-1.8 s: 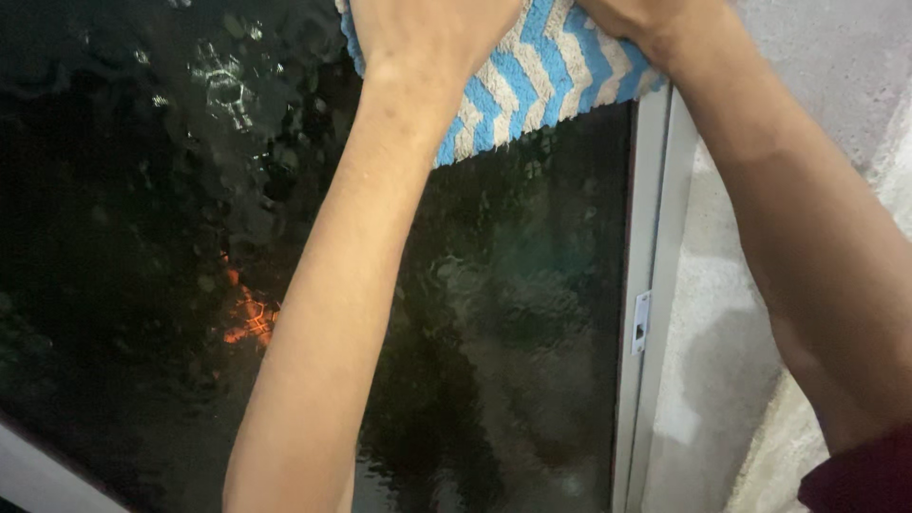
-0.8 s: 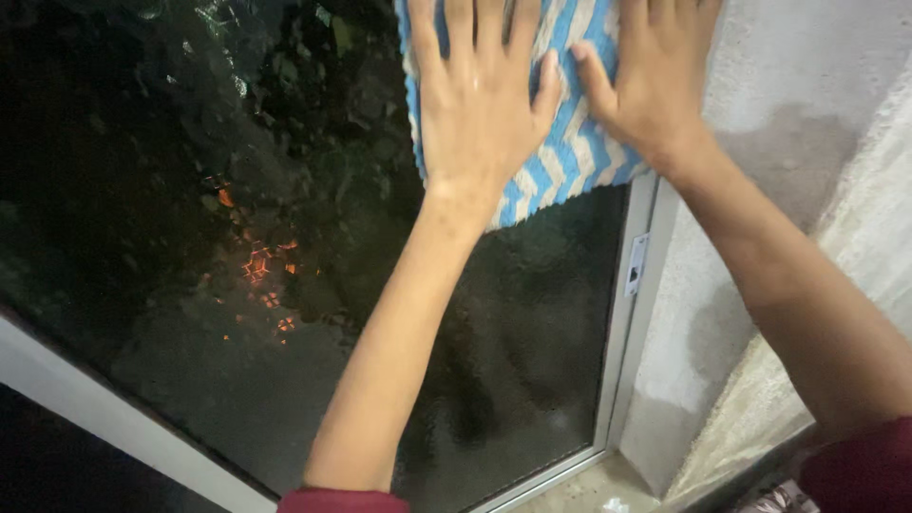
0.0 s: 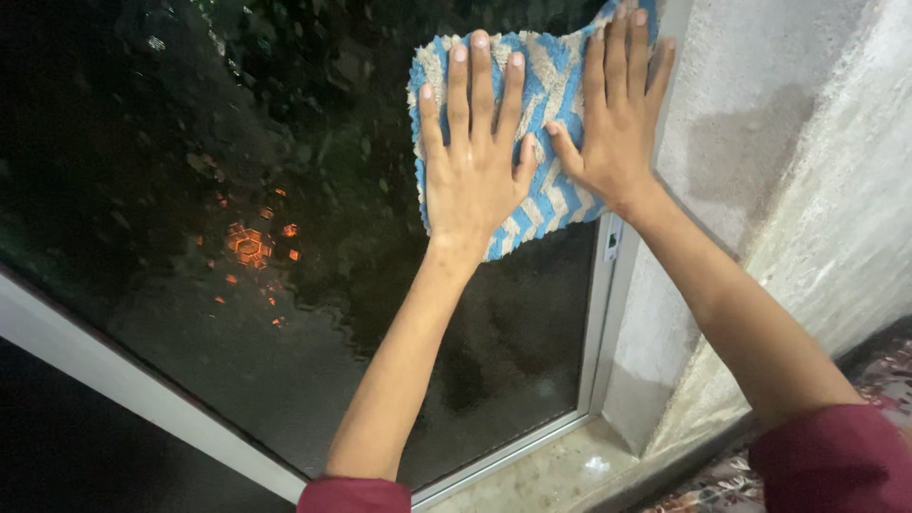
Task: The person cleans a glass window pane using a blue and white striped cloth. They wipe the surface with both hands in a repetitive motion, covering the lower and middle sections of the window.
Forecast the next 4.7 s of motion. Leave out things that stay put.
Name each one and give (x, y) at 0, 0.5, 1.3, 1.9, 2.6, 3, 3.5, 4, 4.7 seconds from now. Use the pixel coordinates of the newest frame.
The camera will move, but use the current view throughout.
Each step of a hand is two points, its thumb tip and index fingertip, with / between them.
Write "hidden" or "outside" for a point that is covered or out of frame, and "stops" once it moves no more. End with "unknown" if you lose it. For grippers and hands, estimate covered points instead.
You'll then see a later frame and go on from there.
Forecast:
blue and white zigzag cloth: (530, 131) (537, 171) (547, 282) (547, 339) (530, 392) (520, 419) (506, 437) (506, 435) (478, 453)
left hand: (530, 127)/(510, 61) (533, 168)/(515, 107) (545, 284)/(538, 239) (541, 343)/(534, 306) (520, 405)/(514, 378) (501, 440)/(503, 410) (487, 478)/(487, 439) (511, 461)/(484, 435) (478, 473)/(448, 454)
right hand: (549, 122)/(600, 34) (553, 161)/(600, 79) (558, 274)/(601, 230) (556, 335)/(593, 298) (537, 394)/(567, 367) (524, 422)/(554, 393) (505, 453)/(537, 411) (504, 444)/(537, 408) (480, 473)/(504, 430)

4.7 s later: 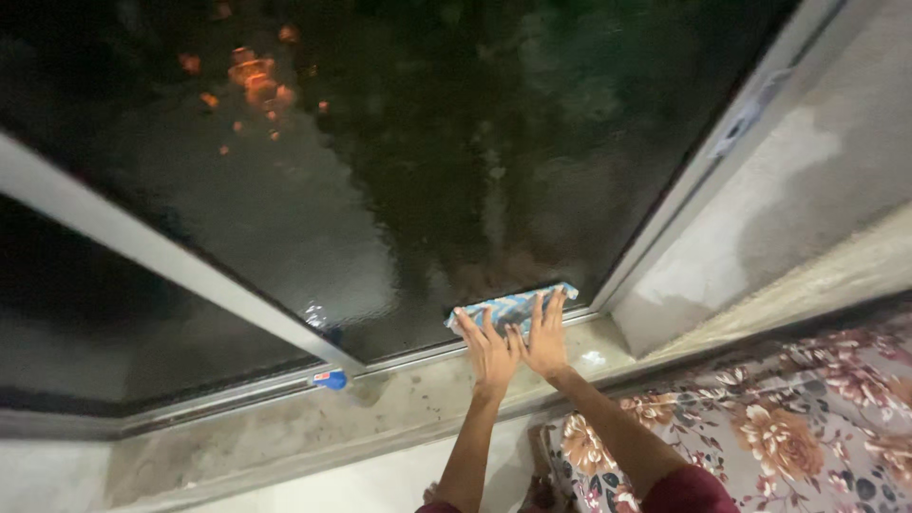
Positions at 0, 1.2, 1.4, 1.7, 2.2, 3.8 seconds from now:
blue and white zigzag cloth: (512, 309) (395, 337) (391, 331) (379, 313) (306, 287) outside
left hand: (510, 327)/(482, 308) (382, 351)/(358, 339) (382, 343)/(352, 334) (368, 321)/(314, 318) (277, 283)/(198, 273) outside
right hand: (510, 327)/(541, 292) (408, 352)/(416, 321) (405, 345)/(414, 313) (389, 320)/(399, 290) (312, 288)/(319, 240) outside

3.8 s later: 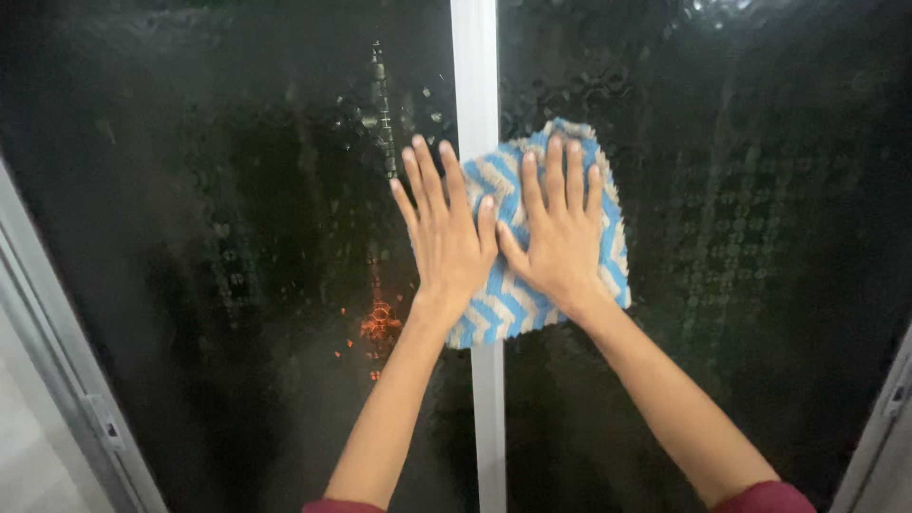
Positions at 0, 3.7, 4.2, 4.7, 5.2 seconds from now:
blue and white zigzag cloth: (522, 238) hidden hidden (662, 240) (677, 304)

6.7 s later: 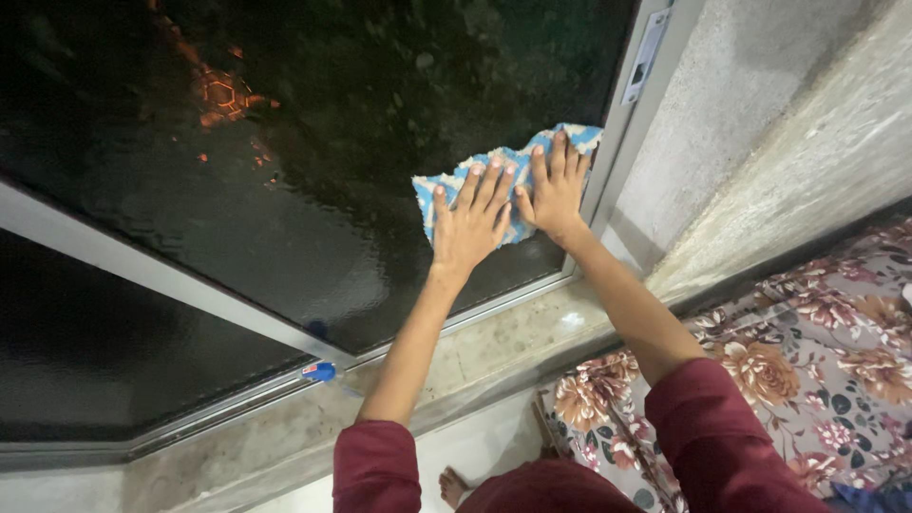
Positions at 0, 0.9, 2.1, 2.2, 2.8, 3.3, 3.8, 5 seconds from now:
blue and white zigzag cloth: (507, 190) (478, 261) (423, 310) (417, 307) (386, 282) (373, 245) (348, 184) (327, 87)
left hand: (507, 203)/(510, 167) (472, 286)/(474, 259) (427, 333)/(405, 313) (422, 328)/(399, 310) (391, 297)/(369, 281) (370, 258)/(345, 232) (348, 190)/(325, 145) (329, 90)/(302, 28)
right hand: (517, 186)/(539, 146) (487, 271)/(498, 238) (431, 324)/(427, 295) (427, 322)/(423, 292) (399, 294)/(395, 264) (389, 245)/(383, 208) (370, 176)/(375, 117) (349, 81)/outside

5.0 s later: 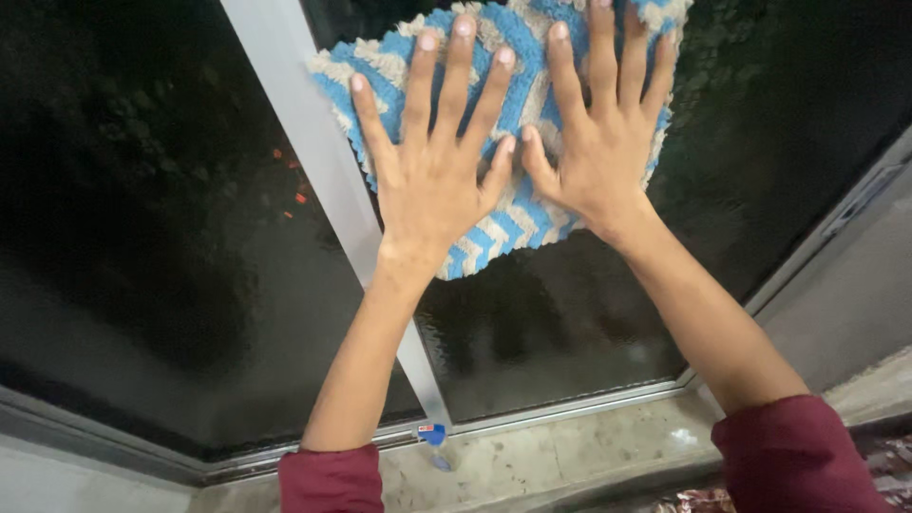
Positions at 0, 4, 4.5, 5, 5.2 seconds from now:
blue and white zigzag cloth: (506, 128) hidden (561, 61) (556, 138) (550, 162)

